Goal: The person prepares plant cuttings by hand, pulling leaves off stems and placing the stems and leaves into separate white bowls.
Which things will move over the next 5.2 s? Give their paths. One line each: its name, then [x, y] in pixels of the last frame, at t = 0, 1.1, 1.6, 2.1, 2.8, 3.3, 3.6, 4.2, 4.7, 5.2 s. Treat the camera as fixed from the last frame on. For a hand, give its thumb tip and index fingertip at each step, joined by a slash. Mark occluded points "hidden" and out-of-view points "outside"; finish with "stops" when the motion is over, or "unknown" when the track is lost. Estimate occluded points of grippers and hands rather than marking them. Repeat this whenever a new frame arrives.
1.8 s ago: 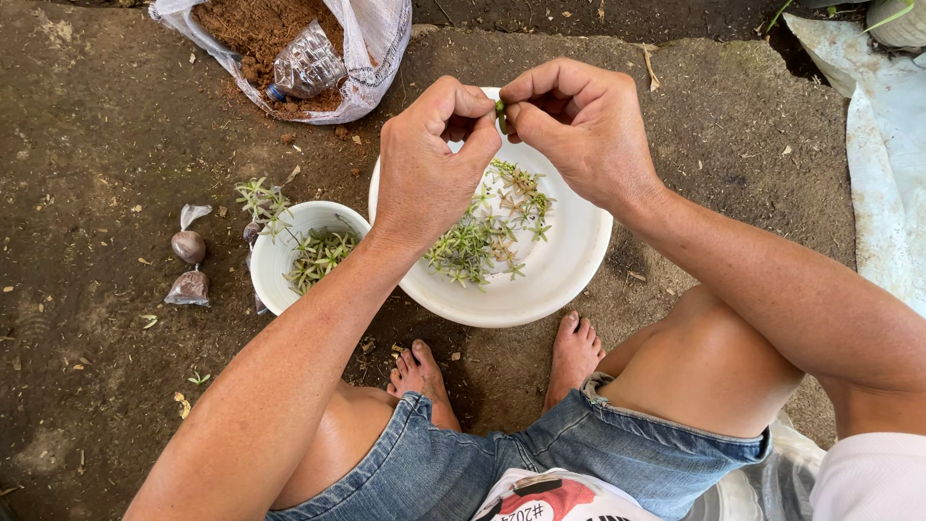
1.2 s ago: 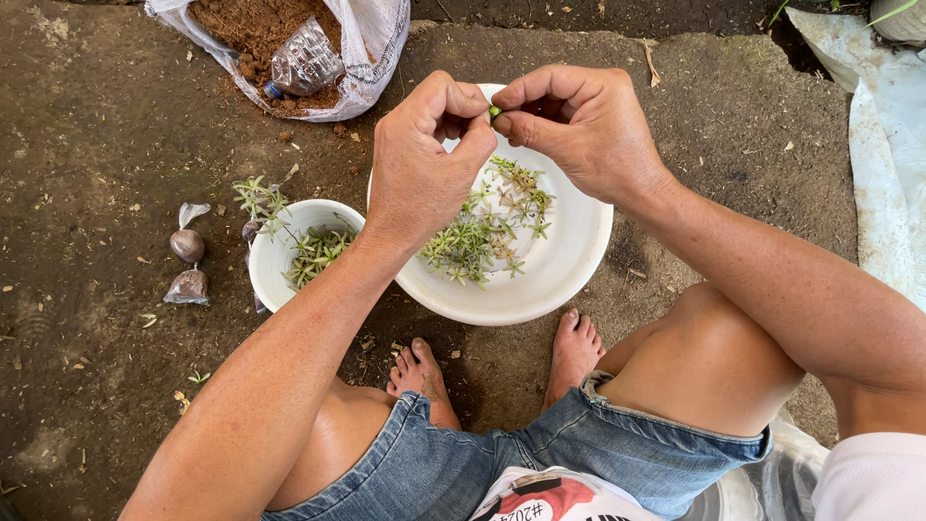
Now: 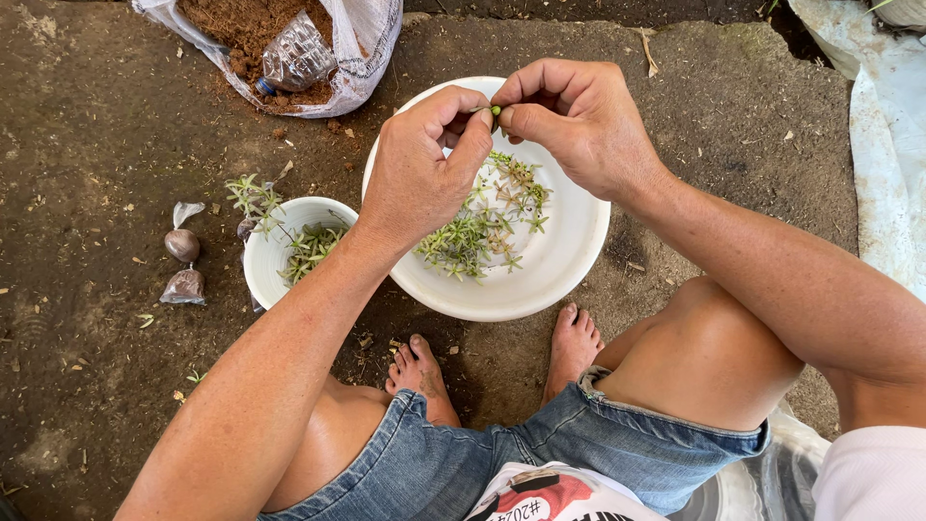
small green plant cutting: [495, 111] [493, 111] [475, 121] hidden hidden hidden hidden hidden hidden hidden
small green plant cutting: hidden hidden hidden hidden hidden hidden [489, 191] [519, 102] [515, 95] [522, 103]
left hand: [487, 122]/[492, 118] [487, 123]/[480, 118] [468, 125]/[456, 123] [323, 237]/[309, 228] [342, 237]/[338, 229] [384, 231]/[371, 211] [432, 203]/[420, 191] [498, 88]/[501, 113] [511, 106]/[522, 98] [515, 104]/[523, 90]
right hand: [506, 115]/[495, 105] [503, 121]/[494, 109] [506, 103]/[492, 113] [515, 185]/[522, 183] [532, 218]/[519, 227] [526, 223]/[527, 224] [498, 191]/[495, 183] [539, 126]/[544, 120] [537, 158]/[535, 135] [543, 109]/[548, 38]

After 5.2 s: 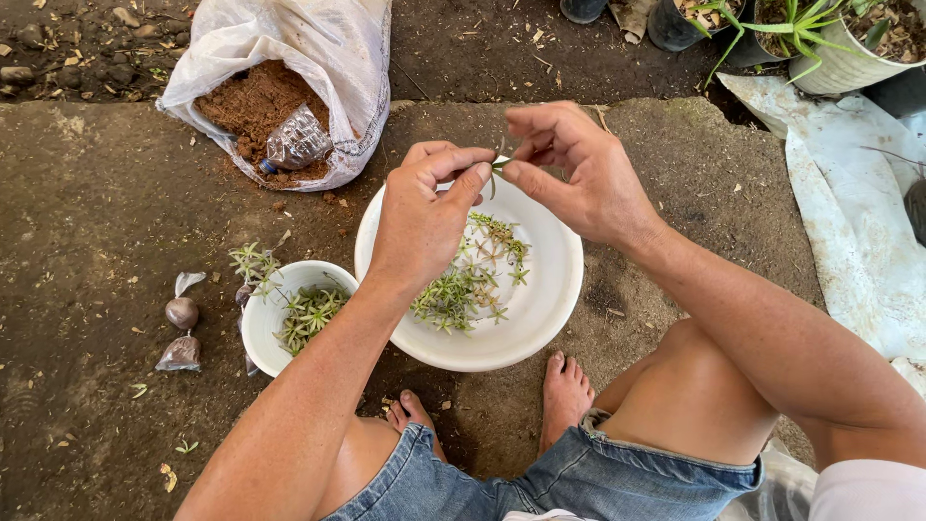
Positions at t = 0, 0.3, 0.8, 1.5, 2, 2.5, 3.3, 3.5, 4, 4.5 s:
small green plant cutting: [493, 168] [506, 161] [507, 157] [493, 155] [485, 154] [480, 160] [468, 161] stops
left hand: [488, 168]/[494, 158] [500, 171]/[508, 158] [505, 171]/[508, 160] [486, 163]/[483, 161] [477, 164]/[474, 161] [474, 167]/[468, 169] [462, 168]/[453, 170] [462, 168]/[450, 161] [460, 170]/[443, 152] [458, 173]/[437, 148]
right hand: [510, 171]/[509, 118] [518, 169]/[514, 153] [518, 167]/[520, 157] [506, 152]/[514, 145] [499, 159]/[494, 145] [495, 164]/[488, 153] [481, 176]/[475, 155] [481, 178]/[477, 161] [483, 175]/[476, 163] [476, 181]/[471, 165]

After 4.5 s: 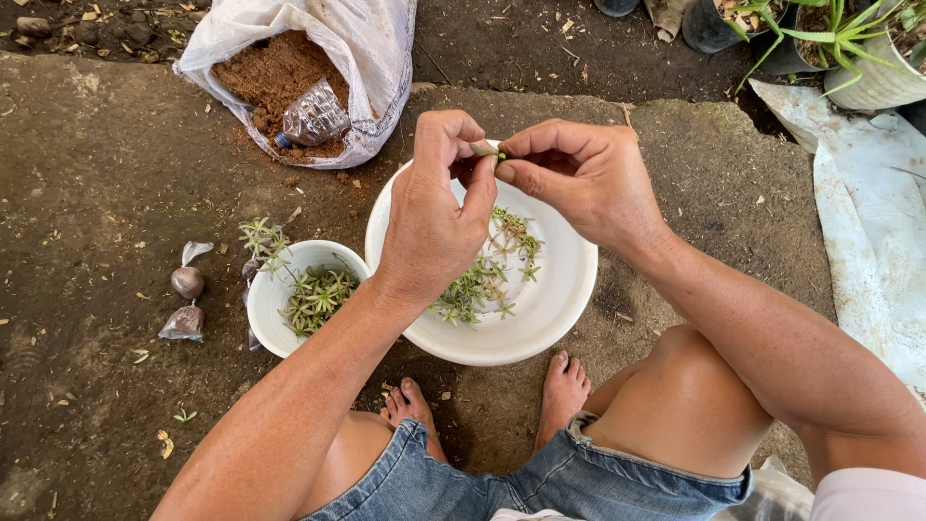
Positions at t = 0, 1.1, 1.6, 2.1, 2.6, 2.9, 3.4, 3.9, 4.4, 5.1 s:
small green plant cutting: hidden hidden hidden hidden [477, 215] [488, 136] [508, 150] [518, 139] [525, 136] [529, 140]
left hand: [491, 162]/[473, 134] [308, 269]/[306, 267] [347, 254]/[342, 231] [394, 243]/[391, 215] [431, 227]/[429, 195] [489, 176]/[475, 136] [505, 150]/[503, 135] [512, 146]/[512, 135] [521, 150]/[516, 135] [521, 149]/[514, 142]
right hand: [509, 172]/[504, 154] [518, 213]/[521, 211] [520, 285]/[512, 280] [512, 295]/[506, 282] [493, 229]/[487, 218] [508, 173]/[501, 146] [520, 166]/[516, 146] [523, 158]/[532, 145] [534, 145]/[532, 128] [543, 134]/[553, 127]

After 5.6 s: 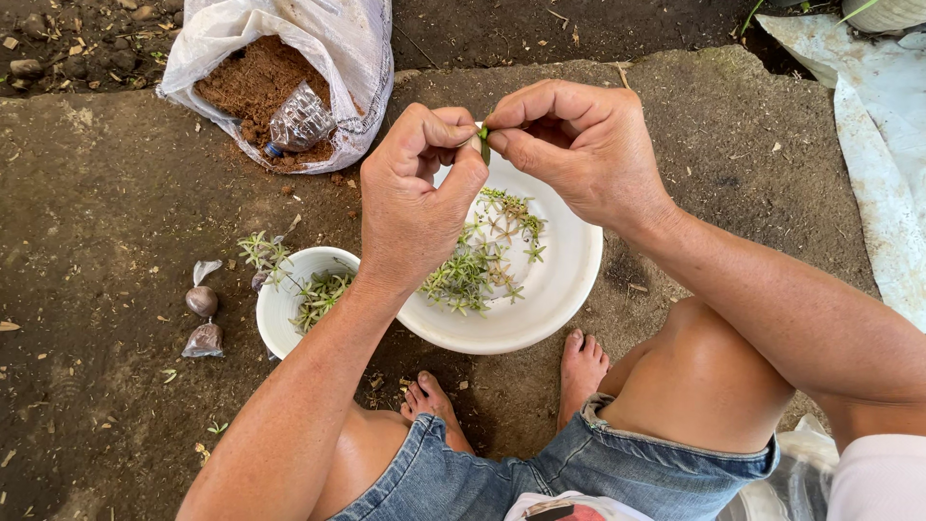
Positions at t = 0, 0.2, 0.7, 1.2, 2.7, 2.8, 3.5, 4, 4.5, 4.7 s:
small green plant cutting: [483, 137] [484, 140] [481, 143] [474, 155] hidden hidden hidden hidden hidden hidden
small yellow-green plant cutting: hidden hidden hidden hidden hidden hidden [489, 233] [484, 161] [488, 181] [489, 194]
left hand: [477, 149]/[466, 145] [480, 151]/[467, 150] [477, 158]/[462, 153] [468, 167]/[456, 155] [355, 270]/[347, 242] [372, 260]/[363, 228] [410, 226]/[403, 202] [487, 194]/[468, 147] [481, 201]/[475, 186] [480, 203]/[474, 193]
right hand: [502, 137]/[499, 124] [503, 140]/[503, 127] [498, 147]/[496, 131] [490, 150]/[484, 146] [517, 290]/[508, 279] [512, 290]/[503, 277] [499, 227]/[500, 225] [496, 176]/[499, 165] [498, 203]/[500, 195] [502, 219]/[501, 197]

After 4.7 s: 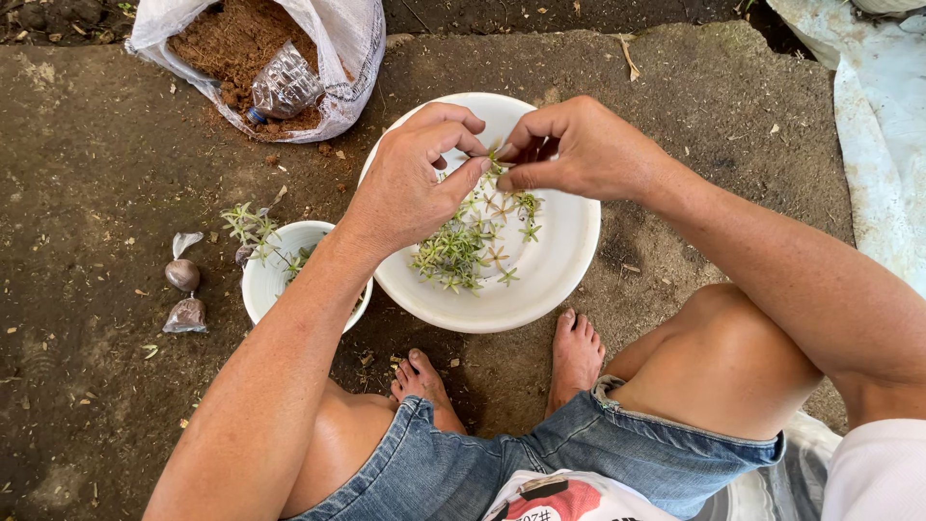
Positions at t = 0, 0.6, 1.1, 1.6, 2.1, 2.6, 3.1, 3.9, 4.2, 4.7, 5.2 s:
small yellow-green plant cutting: [492, 161] [492, 137] [495, 114] [487, 106] [490, 110] [477, 119] [367, 204] hidden hidden hidden hidden
left hand: [483, 169]/[477, 158] [487, 151]/[479, 143] [488, 131]/[484, 124] [480, 120]/[469, 116] [480, 118]/[469, 118] [469, 124]/[454, 120] [359, 203]/[351, 196] [319, 244]/[316, 227] [351, 236]/[343, 221] [360, 230]/[352, 208] [464, 187]/[470, 141]
right hand: [505, 188]/[504, 165] [507, 152]/[501, 140] [507, 119]/[508, 110] [502, 115]/[497, 98] [500, 116]/[496, 103] [510, 91]/[492, 104] [474, 148]/[474, 159] [505, 239]/[504, 234] [507, 258]/[500, 248] [492, 264]/[494, 257] [496, 165]/[489, 169]

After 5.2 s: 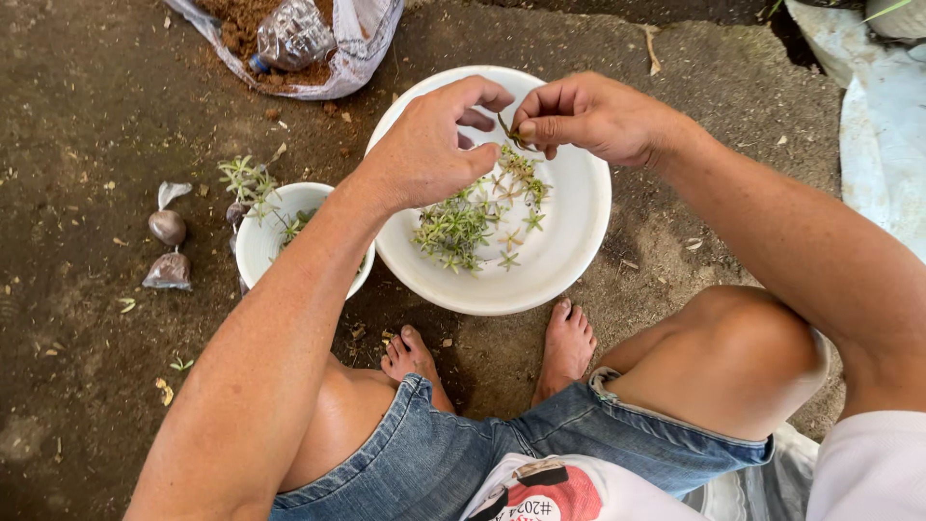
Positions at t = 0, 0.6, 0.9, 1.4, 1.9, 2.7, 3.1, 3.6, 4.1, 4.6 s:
small brownish-green plant cutting: [514, 135] [558, 101] [544, 101] [548, 91] [554, 87] [535, 84] [523, 93] hidden hidden hidden
left hand: [492, 157]/[503, 108] [551, 113]/[546, 105] [538, 107]/[536, 100] [543, 101]/[540, 91] [545, 101]/[538, 91] [529, 94]/[516, 88] [509, 93]/[502, 85] [312, 213]/[318, 206] [359, 207]/[349, 186] [408, 177]/[401, 149]
right hand: [525, 137]/[516, 142] [564, 102]/[551, 99] [546, 122]/[540, 86] [556, 98]/[554, 85] [565, 93]/[565, 80] [548, 97]/[541, 75] [541, 87]/[534, 85] [519, 173]/[527, 173] [519, 242]/[514, 229] [515, 237]/[516, 235]

